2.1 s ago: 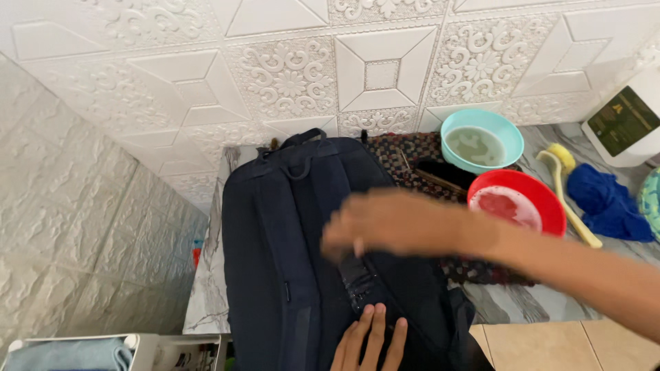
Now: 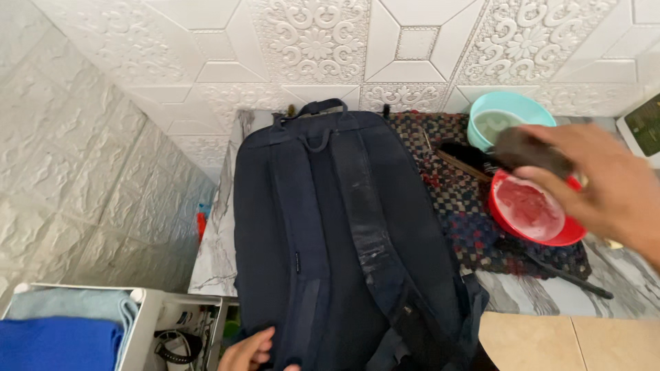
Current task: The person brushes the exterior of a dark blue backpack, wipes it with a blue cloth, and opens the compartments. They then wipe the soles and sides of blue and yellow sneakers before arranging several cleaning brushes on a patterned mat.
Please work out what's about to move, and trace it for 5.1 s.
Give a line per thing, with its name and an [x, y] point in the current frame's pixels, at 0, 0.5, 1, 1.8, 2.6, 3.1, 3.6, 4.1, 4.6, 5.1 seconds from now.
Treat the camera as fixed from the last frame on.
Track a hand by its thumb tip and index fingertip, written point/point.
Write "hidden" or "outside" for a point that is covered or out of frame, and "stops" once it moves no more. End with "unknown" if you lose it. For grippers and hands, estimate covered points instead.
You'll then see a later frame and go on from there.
wooden block brush with black bristles: [531, 153] hidden hidden hidden [301, 272] [300, 340] outside [546, 166] [519, 209] [427, 322]
right hand: [522, 186]/[518, 140] [301, 229]/[287, 245] [294, 226]/[269, 223] [308, 295]/[300, 280] [310, 328]/[297, 314] [317, 341]/[307, 339] outside [525, 195]/[541, 153] [507, 241]/[496, 213] [421, 348]/[412, 301]

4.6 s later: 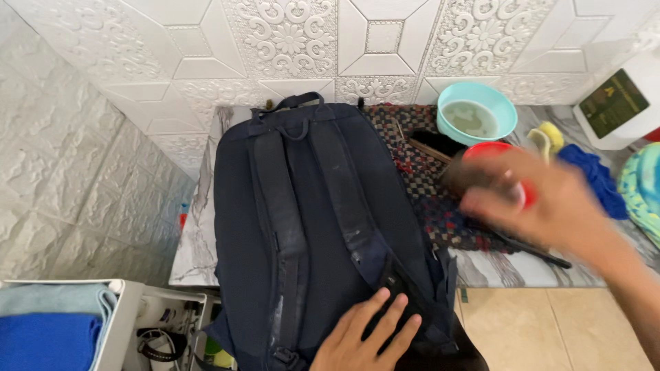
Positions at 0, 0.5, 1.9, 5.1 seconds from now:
wooden block brush with black bristles: [476, 182] [399, 294] [371, 220] [553, 167]
left hand: [415, 354]/[423, 321] [394, 342]/[408, 320] [419, 320]/[383, 295] [285, 304]/[274, 289]
right hand: [466, 212]/[457, 188] [393, 315]/[383, 273] [368, 247]/[363, 210] [590, 187]/[602, 163]

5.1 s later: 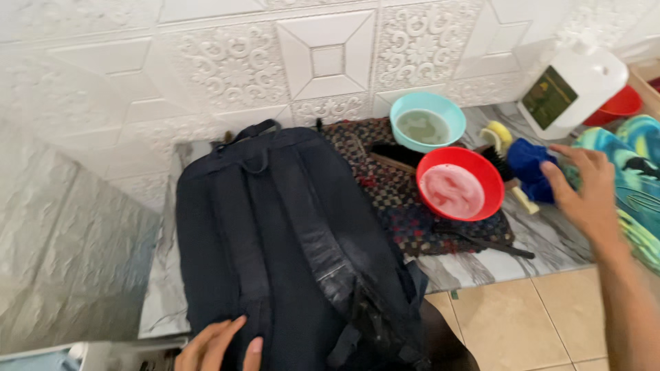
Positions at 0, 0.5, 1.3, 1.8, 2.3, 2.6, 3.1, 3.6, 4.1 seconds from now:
crumpled blue cloth: [532, 168] [557, 141] [307, 236] [287, 204] [275, 232] [250, 170] [307, 167] [342, 217] [361, 285]
left hand: [261, 338]/[249, 324] [372, 358]/[370, 319] [380, 343]/[375, 322] [373, 335]/[373, 316] [371, 339]/[377, 313] [371, 344]/[372, 314] [263, 253]/[275, 249] [290, 172]/[267, 185] [287, 162]/[261, 174]
right hand: [538, 178]/[546, 155] [532, 162]/[540, 145] [314, 281]/[317, 271] [295, 259]/[295, 247] [279, 307]/[278, 295] [249, 198]/[256, 193] [332, 129]/[334, 141] [331, 285]/[321, 271] [354, 325]/[335, 303]

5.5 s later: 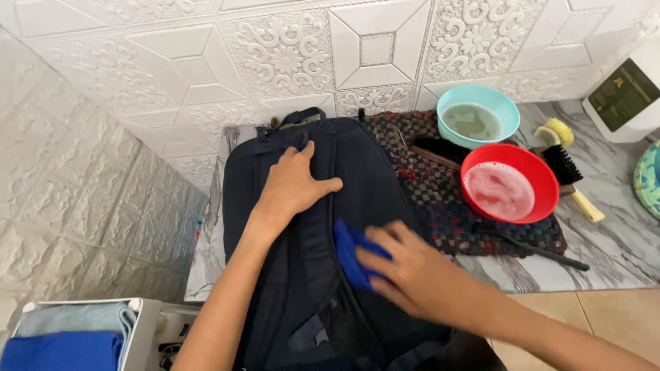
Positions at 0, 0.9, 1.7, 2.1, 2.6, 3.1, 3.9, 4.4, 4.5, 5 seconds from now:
dark blue backpack: [330, 247] [319, 255] [319, 255] [319, 255] [319, 255] [325, 245] [330, 244] [207, 253] [97, 284] [107, 136]
crumpled blue cloth: [356, 255] [292, 189] [281, 259] [258, 210] [278, 198] [354, 236] [424, 224] [456, 166] [426, 157] [388, 128]
left hand: [341, 188]/[311, 144] [274, 184]/[259, 190] [233, 231]/[236, 216] [289, 324]/[261, 305] [301, 322]/[269, 318] [294, 171]/[286, 113] [220, 90]/[233, 84] unknown
right hand: [377, 286]/[361, 263] [300, 217]/[281, 194] [308, 234]/[305, 229] [261, 210]/[253, 199] [308, 207]/[288, 195] [367, 245]/[382, 251] [438, 178]/[421, 187] [454, 124]/[440, 97] [407, 110]/[399, 84] [294, 67]/outside

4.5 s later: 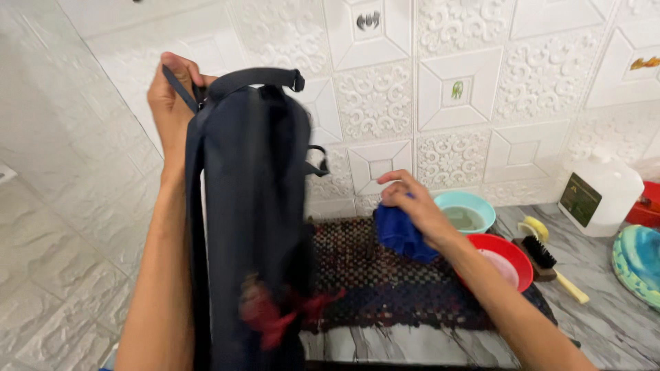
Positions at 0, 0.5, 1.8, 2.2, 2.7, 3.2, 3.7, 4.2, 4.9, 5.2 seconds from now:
dark blue backpack: [253, 232] [246, 202] [350, 160] [349, 167] [355, 168] [355, 168] [355, 173] [353, 171] [343, 174] [342, 170]
crumpled blue cloth: [402, 231] [370, 210] [406, 197] [399, 172] [334, 226] [327, 203] [346, 225] [341, 278] [383, 231] [410, 189]
left hand: [169, 61]/[198, 92] [215, 48]/[222, 49] [326, 200]/[283, 175] [314, 253]/[309, 239] [316, 261]/[310, 239] [314, 262]/[311, 241] [308, 265]/[308, 248] [303, 268]/[304, 251] [369, 214]/[377, 181] [365, 195]/[366, 184]
right hand: [386, 202]/[382, 188] [319, 179]/[321, 130] [409, 143]/[411, 156] [414, 148]/[432, 139] [356, 217]/[338, 211] [340, 226]/[331, 219] [364, 248]/[357, 245] [353, 285]/[351, 282] [406, 222]/[391, 204] [437, 195]/[432, 166]

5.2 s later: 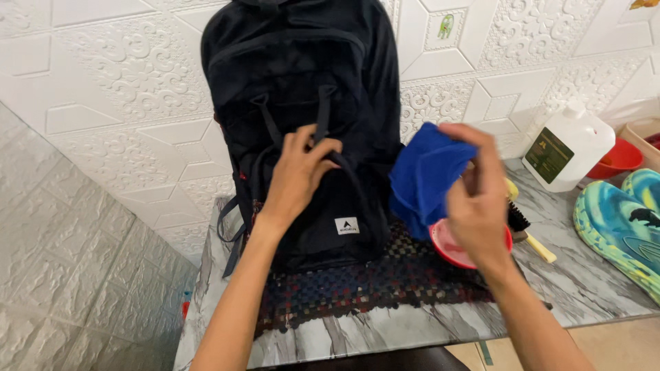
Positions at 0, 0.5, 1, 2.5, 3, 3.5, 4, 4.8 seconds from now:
dark blue backpack: [304, 134] [309, 133] [312, 136] [312, 136] [313, 137] [314, 144] [314, 140] [311, 138]
crumpled blue cloth: [425, 177] [381, 188] [423, 258] [378, 305] stops
left hand: [338, 168]/[339, 154] [330, 163]/[330, 146] [234, 203]/[234, 194] [256, 209]/[249, 190] [253, 182]/[247, 178] [265, 222]/[244, 208] [260, 235]/[259, 230] [269, 229]/[260, 228]
right hand: [440, 173]/[436, 134] [385, 190]/[370, 177] [449, 247]/[415, 227] [287, 191]/[293, 187] [344, 191]/[354, 192] [371, 187]/[380, 182] [251, 216]/[258, 213] [349, 166]/[351, 170]

